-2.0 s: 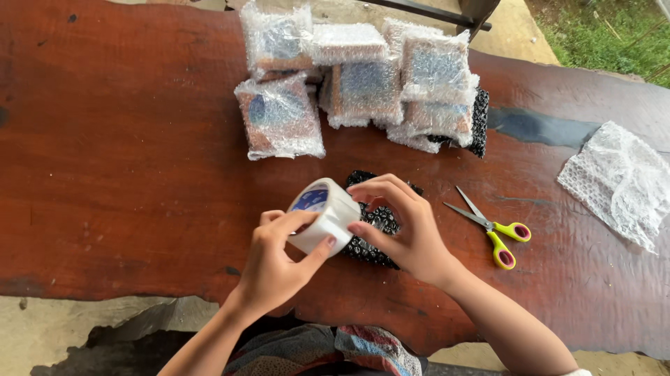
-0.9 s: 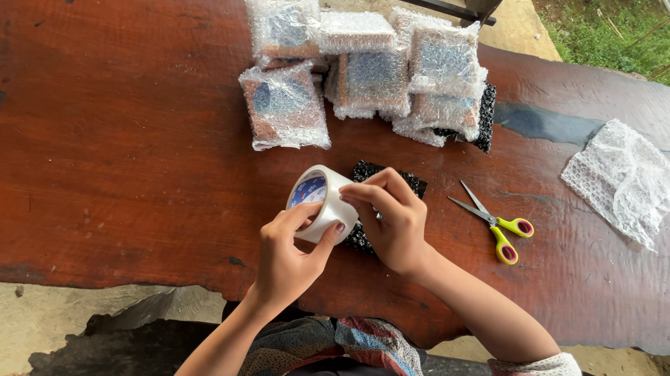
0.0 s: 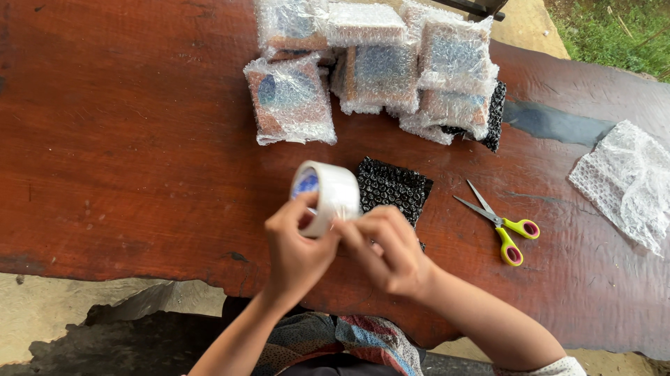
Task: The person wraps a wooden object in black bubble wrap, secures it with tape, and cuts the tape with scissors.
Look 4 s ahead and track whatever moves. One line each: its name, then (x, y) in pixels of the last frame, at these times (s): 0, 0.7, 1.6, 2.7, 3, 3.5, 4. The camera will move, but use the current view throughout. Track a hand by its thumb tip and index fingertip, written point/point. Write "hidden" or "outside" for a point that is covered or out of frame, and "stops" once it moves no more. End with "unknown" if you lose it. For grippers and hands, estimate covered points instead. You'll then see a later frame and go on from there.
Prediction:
roll of clear tape: (325, 198) (322, 204) (324, 203) (322, 209) (325, 213) stops
yellow-handled scissors: (498, 222) (498, 222) (498, 222) (405, 200) (383, 201) (391, 201) (394, 208)
left hand: (336, 212)/(331, 203) (342, 209)/(324, 192) (349, 210)/(355, 173) (338, 226)/(342, 180) (346, 233)/(350, 185) (350, 233)/(354, 184) (349, 240)/(354, 187)
right hand: (349, 222)/(333, 219) (342, 164)/(337, 162) (524, 224)/(517, 214) (409, 255)/(403, 201) (393, 254)/(388, 208) (402, 253)/(395, 208) (402, 254)/(407, 225)

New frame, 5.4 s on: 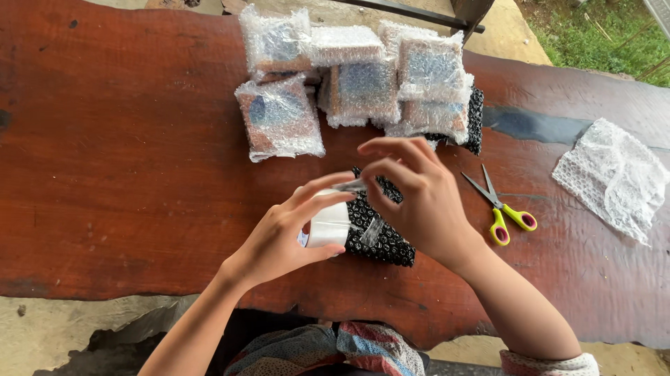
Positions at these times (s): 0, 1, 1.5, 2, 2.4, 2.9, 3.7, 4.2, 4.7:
roll of clear tape: (322, 225) (264, 186) stops
short strip of clear tape: (351, 186) (414, 166) (398, 189) (401, 191) (410, 191) (425, 170) (465, 170) (446, 166) (443, 168)
left hand: (342, 246)/(351, 196) (355, 205)/(363, 193) (368, 186)/(349, 163) (372, 185)/(359, 170) (370, 192)/(375, 188) (374, 187)/(382, 178) (368, 197)/(368, 188) (369, 196)/(347, 164) (372, 199)/(352, 168)
right hand: (363, 180)/(362, 179) (420, 172)/(421, 166) (408, 189)/(412, 188) (412, 192)/(416, 191) (421, 190)/(424, 190) (433, 171)/(435, 169) (470, 171)/(468, 170) (452, 170)/(453, 168) (449, 173)/(450, 171)

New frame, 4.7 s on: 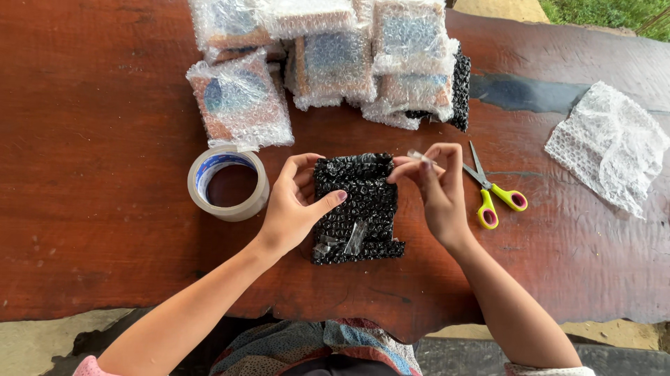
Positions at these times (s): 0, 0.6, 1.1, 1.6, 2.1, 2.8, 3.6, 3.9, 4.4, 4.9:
black bubble-wrapped package: (355, 209) (353, 223) (352, 213) (352, 218) (353, 225) stops
short strip of clear tape: (420, 157) (391, 209) (414, 172) (373, 199) (370, 203) (347, 200) stops
left hand: (343, 194)/(321, 160) (349, 198)/(343, 179) (338, 184)/(330, 176) (333, 187)/(329, 185) (332, 203)/(339, 192) (332, 204)/(334, 201) (332, 204)/(334, 199) (331, 205)/(333, 201) (333, 204)/(330, 207) (331, 202)/(336, 203)
right hand: (426, 162)/(428, 158) (400, 201)/(406, 199) (423, 172)/(426, 172) (389, 191)/(392, 194) (380, 194)/(385, 195) (350, 191)/(348, 190) (347, 185)/(348, 167) (344, 180)/(345, 173) (351, 183)/(354, 172) (382, 200)/(352, 206)

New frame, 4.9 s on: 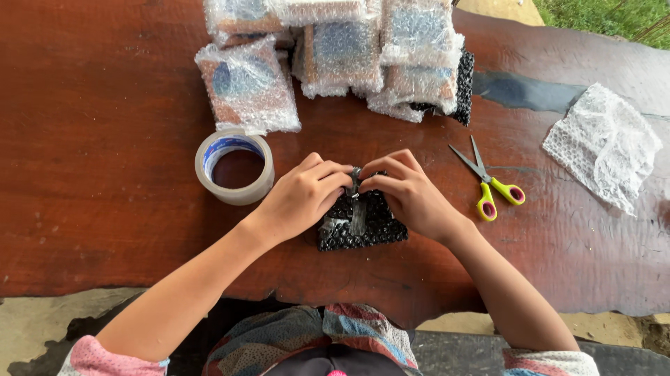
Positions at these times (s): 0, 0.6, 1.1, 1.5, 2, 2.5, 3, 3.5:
black bubble-wrapped package: (360, 211) (362, 209) (364, 205) (395, 164) (406, 132) (392, 137) (312, 49) (257, 62)
short strip of clear tape: (354, 182) (355, 181) (356, 183) (383, 136) hidden hidden hidden hidden
left hand: (339, 186)/(344, 186) (328, 183)/(334, 197) (351, 252)/(364, 169) (381, 209)/(390, 118) (378, 174)/(369, 103) (364, 154)/(367, 123) (307, 95)/(295, 54) (273, 97)/(272, 87)
right hand: (389, 184)/(359, 189) (390, 186)/(366, 198) (417, 176)/(383, 147) (446, 147)/(444, 105) (407, 163)/(414, 151) (409, 154)/(403, 144) (449, 139)/(418, 124) (441, 140)/(417, 129)

